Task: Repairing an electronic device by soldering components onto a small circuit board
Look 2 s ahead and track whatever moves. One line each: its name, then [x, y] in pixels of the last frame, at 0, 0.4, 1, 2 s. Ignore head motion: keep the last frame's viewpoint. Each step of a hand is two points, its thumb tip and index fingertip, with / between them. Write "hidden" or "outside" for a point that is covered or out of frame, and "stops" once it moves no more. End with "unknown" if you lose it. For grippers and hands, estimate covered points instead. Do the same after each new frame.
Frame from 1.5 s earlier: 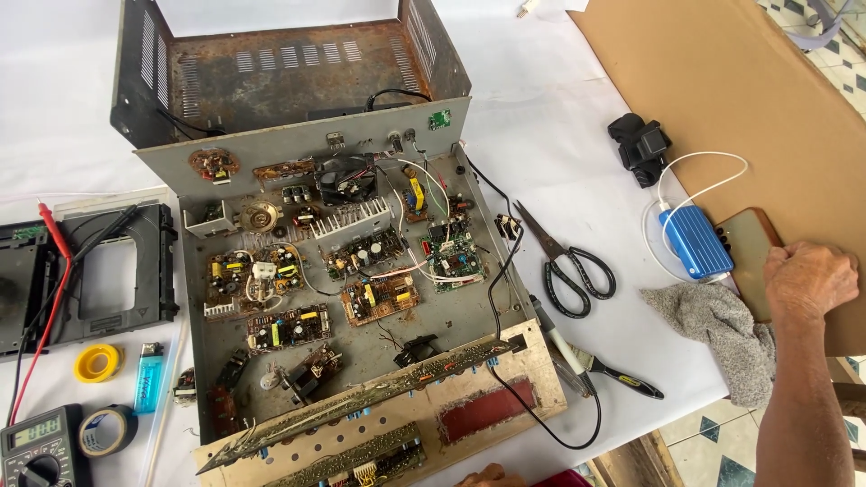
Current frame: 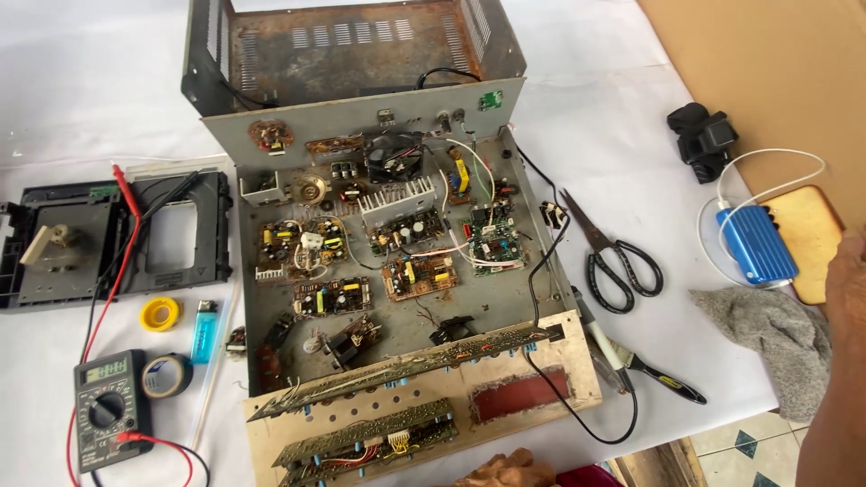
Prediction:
soldering iron with white and grey handle: [601, 340] [601, 340] [623, 315] [493, 382]
right hand: [841, 231]/[839, 254] [641, 305]/[642, 286] [628, 330]/[636, 324] [589, 409]/[533, 385]

